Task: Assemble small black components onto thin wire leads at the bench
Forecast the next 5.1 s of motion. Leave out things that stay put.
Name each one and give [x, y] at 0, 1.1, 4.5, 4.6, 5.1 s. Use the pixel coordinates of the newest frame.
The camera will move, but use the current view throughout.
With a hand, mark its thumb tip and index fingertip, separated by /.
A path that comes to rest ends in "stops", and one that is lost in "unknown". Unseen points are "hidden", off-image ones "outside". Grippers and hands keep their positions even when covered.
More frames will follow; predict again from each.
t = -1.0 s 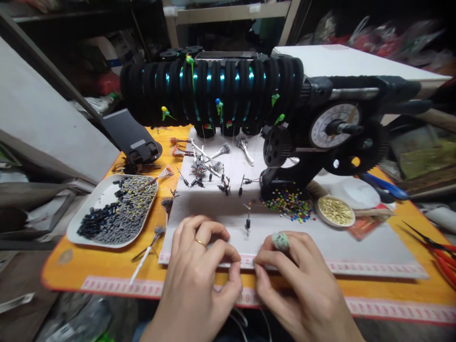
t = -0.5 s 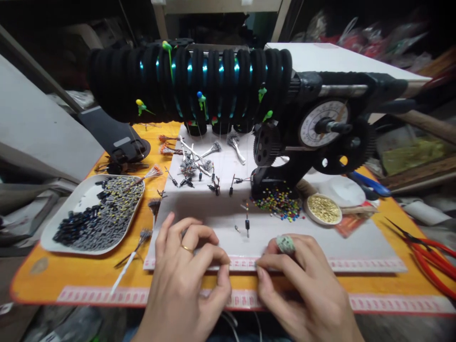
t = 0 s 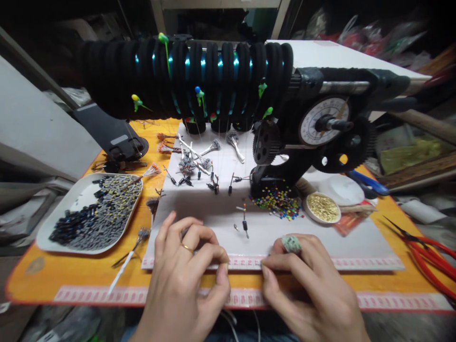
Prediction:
thin wire lead with black sleeve: [245, 226] [251, 250] [248, 270] [249, 273] [247, 263]
red-handled scissors: [427, 256] [427, 256] [423, 264] [441, 271] [446, 279]
left hand: [218, 256]/[227, 266] [239, 331]/outside [276, 306]/[282, 320] [281, 312]/[286, 324] [264, 300]/[277, 312]
right hand: [270, 265]/[266, 268] [272, 308]/[272, 314] [417, 261]/[406, 253] [412, 258]/[393, 243] [257, 273]/[249, 283]

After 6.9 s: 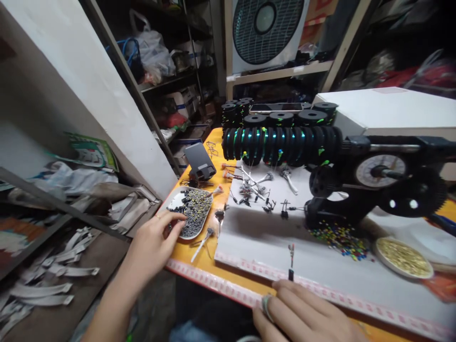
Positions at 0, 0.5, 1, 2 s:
tiny dark component: hidden [175, 225] [278, 295] [291, 321]
left hand: [184, 224]/[188, 225] [185, 221]/[184, 226] [285, 294]/[278, 294] [292, 314]/[291, 322]

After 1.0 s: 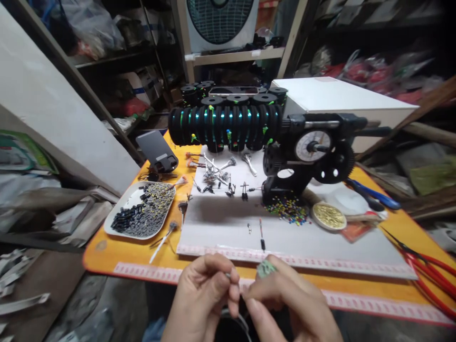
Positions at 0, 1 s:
tiny dark component: [229, 276] [240, 298]
left hand: [234, 274]/[231, 275] [240, 292]/[241, 298]

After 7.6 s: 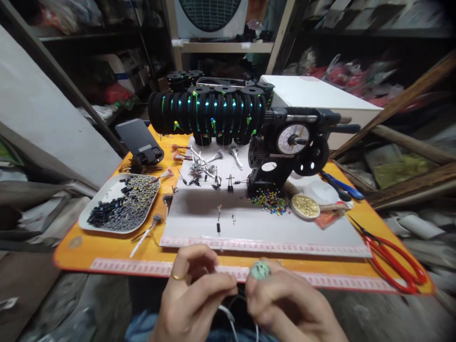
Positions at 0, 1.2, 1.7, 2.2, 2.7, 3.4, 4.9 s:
thin wire lead with black sleeve: [219, 228] [236, 244] [237, 229] [241, 238] [229, 236] [219, 234] [219, 231]
left hand: [223, 282]/[235, 288] [251, 311]/[274, 311] [224, 263]/[227, 253] [250, 272]/[270, 258] [239, 265]/[263, 254] [222, 262]/[235, 269] [224, 249]/[233, 256]
right hand: [254, 305]/[254, 321] [233, 291]/[253, 281] [255, 273]/[254, 265] [274, 266]/[278, 271] [266, 255]/[268, 245] [267, 279]/[240, 269] [266, 256]/[275, 262]

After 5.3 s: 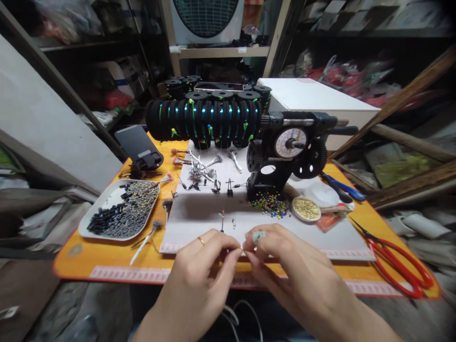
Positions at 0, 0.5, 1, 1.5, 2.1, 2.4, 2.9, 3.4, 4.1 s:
thin wire lead with black sleeve: [222, 231] [224, 237] [217, 235] [217, 233] [222, 235] [227, 238] [227, 237] [219, 236] [229, 247]
tiny dark component: hidden hidden hidden hidden [241, 257] [234, 256] hidden hidden [229, 263]
left hand: [231, 250]/[242, 260] [229, 255]/[239, 263] [226, 253]/[232, 261] [226, 251]/[236, 263] [233, 256]/[241, 264] [231, 253]/[233, 261] [234, 256]/[235, 266] [236, 262]/[244, 264] [233, 263]/[225, 265]
right hand: [257, 254]/[250, 264] [262, 273]/[266, 292] [266, 260]/[284, 257] [260, 271]/[251, 277] [253, 267]/[266, 279] [252, 256]/[245, 242] [248, 281]/[237, 284] [244, 258]/[245, 264] [241, 261]/[232, 265]

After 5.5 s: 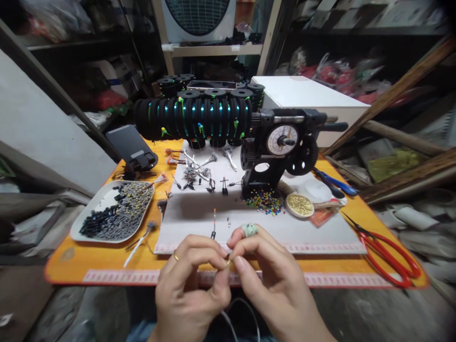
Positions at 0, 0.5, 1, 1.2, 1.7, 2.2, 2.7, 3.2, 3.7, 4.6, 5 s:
thin wire lead with black sleeve: [213, 235] [213, 234] [225, 237] [212, 236] [224, 237] [219, 237] [212, 238] [224, 240] [215, 229] [219, 222] [227, 223]
tiny dark component: [229, 262] [230, 265] [232, 267] [226, 265] [229, 267] [227, 271] [231, 271] [228, 273] [233, 255] hidden hidden
left hand: [221, 261]/[228, 270] [221, 260]/[227, 271] [226, 265]/[232, 275] [222, 262]/[223, 271] [224, 263]/[223, 272] [225, 263]/[221, 277] [226, 269]/[228, 282] [228, 264]/[222, 273] [220, 261]/[228, 262] [210, 246]/[218, 248] [212, 246]/[217, 248]
right hand: [236, 258]/[232, 264] [237, 262]/[231, 271] [234, 263]/[239, 275] [239, 268]/[233, 266] [232, 263]/[227, 277] [230, 263]/[225, 277] [226, 266]/[231, 277] [244, 272]/[224, 270] [242, 255]/[238, 265] [243, 249]/[239, 251] [252, 250]/[248, 250]

